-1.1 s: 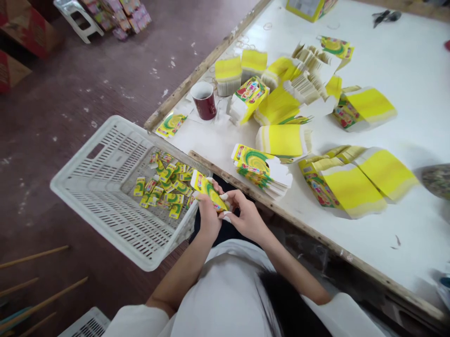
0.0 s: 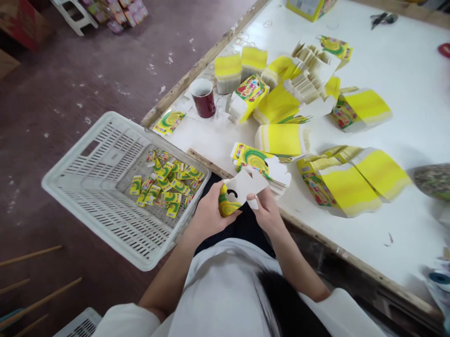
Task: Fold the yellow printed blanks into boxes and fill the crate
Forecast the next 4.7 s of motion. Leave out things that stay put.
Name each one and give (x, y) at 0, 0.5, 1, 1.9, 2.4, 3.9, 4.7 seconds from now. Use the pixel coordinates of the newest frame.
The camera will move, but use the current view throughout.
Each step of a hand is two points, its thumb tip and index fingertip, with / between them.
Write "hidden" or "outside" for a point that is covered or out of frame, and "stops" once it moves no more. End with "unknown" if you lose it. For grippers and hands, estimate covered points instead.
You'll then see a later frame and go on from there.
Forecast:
yellow printed box blank: (256, 161) (256, 161) (256, 161) (256, 161) (255, 161) (231, 198) (241, 199)
left hand: (238, 210)/(226, 182) (235, 210)/(236, 190) (235, 202)/(230, 185) (242, 202)/(236, 183) (178, 183)/(159, 172) (199, 206)/(210, 168) (239, 210)/(237, 189)
right hand: (249, 194)/(247, 169) (242, 197)/(229, 177) (245, 192)/(245, 169) (240, 204)/(246, 176) (262, 173)/(268, 167) (253, 195)/(245, 198) (235, 203)/(229, 181)

